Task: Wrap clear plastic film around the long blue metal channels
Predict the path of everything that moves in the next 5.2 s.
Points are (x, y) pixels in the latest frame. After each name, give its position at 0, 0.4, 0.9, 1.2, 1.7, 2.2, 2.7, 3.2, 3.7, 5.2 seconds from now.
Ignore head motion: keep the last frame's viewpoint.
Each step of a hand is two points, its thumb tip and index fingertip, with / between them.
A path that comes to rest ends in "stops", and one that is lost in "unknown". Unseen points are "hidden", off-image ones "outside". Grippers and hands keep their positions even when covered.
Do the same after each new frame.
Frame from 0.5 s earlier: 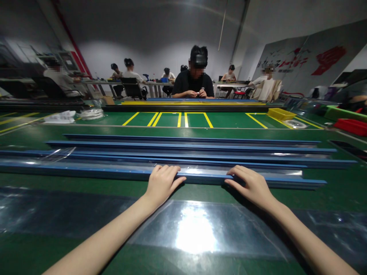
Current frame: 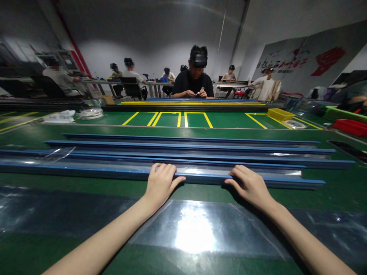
long blue metal channel in clear film: (160, 173) (160, 173) (160, 173) (160, 173) (160, 172) (165, 170) stops
right hand: (227, 179)/(230, 180) (226, 179)/(231, 180) (226, 179)/(231, 180) (227, 179)/(231, 180) (236, 176)/(240, 179) (244, 176)/(249, 175) (233, 176)/(238, 178) stops

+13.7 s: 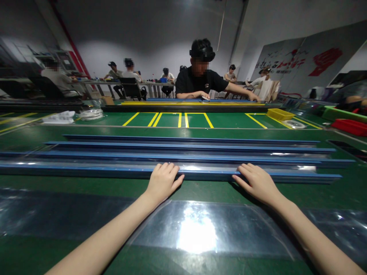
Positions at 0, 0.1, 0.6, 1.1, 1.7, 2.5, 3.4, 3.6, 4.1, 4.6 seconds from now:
long blue metal channel in clear film: (170, 172) (170, 172) (170, 172) (170, 172) (170, 172) (169, 172) (166, 172) (168, 171) (172, 172) (184, 174)
right hand: (233, 177)/(238, 177) (233, 177)/(238, 177) (233, 177)/(238, 177) (233, 177)/(238, 177) (233, 177)/(239, 178) (233, 177)/(238, 176) (204, 176)/(208, 173) (195, 174)/(196, 173) (203, 174)/(202, 175) (227, 176)/(226, 178)

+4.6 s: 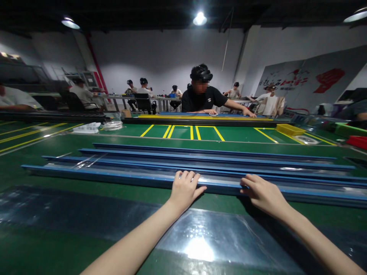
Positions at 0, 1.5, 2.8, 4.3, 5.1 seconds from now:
left hand: (205, 188)/(200, 177) (205, 187)/(196, 183) stops
right hand: (245, 188)/(244, 190) (228, 187)/(232, 187) (228, 188)/(231, 186) (232, 187)/(234, 186) (232, 187)/(236, 187)

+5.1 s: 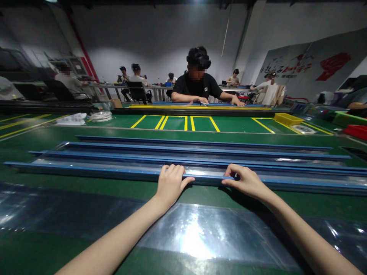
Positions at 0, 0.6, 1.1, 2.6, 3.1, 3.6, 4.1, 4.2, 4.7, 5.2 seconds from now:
long blue metal channel in clear film: (196, 176) (197, 176) (200, 176) (212, 177) (208, 177) (215, 178) stops
left hand: (193, 178)/(184, 176) (193, 178)/(182, 176) (193, 178)/(182, 177) (194, 179)/(187, 173) (193, 179)/(187, 173) (193, 179)/(191, 171) (193, 179)/(188, 175) (193, 179)/(187, 176) (193, 179)/(187, 176) (193, 179)/(185, 178)
right hand: (223, 180)/(227, 179) (222, 180)/(227, 179) (221, 180)/(228, 180) (241, 184)/(246, 176) (229, 180)/(233, 183) (244, 181)/(250, 182) (237, 184)/(241, 183) (236, 184)/(239, 183) (233, 183)/(230, 176) (234, 182)/(229, 173)

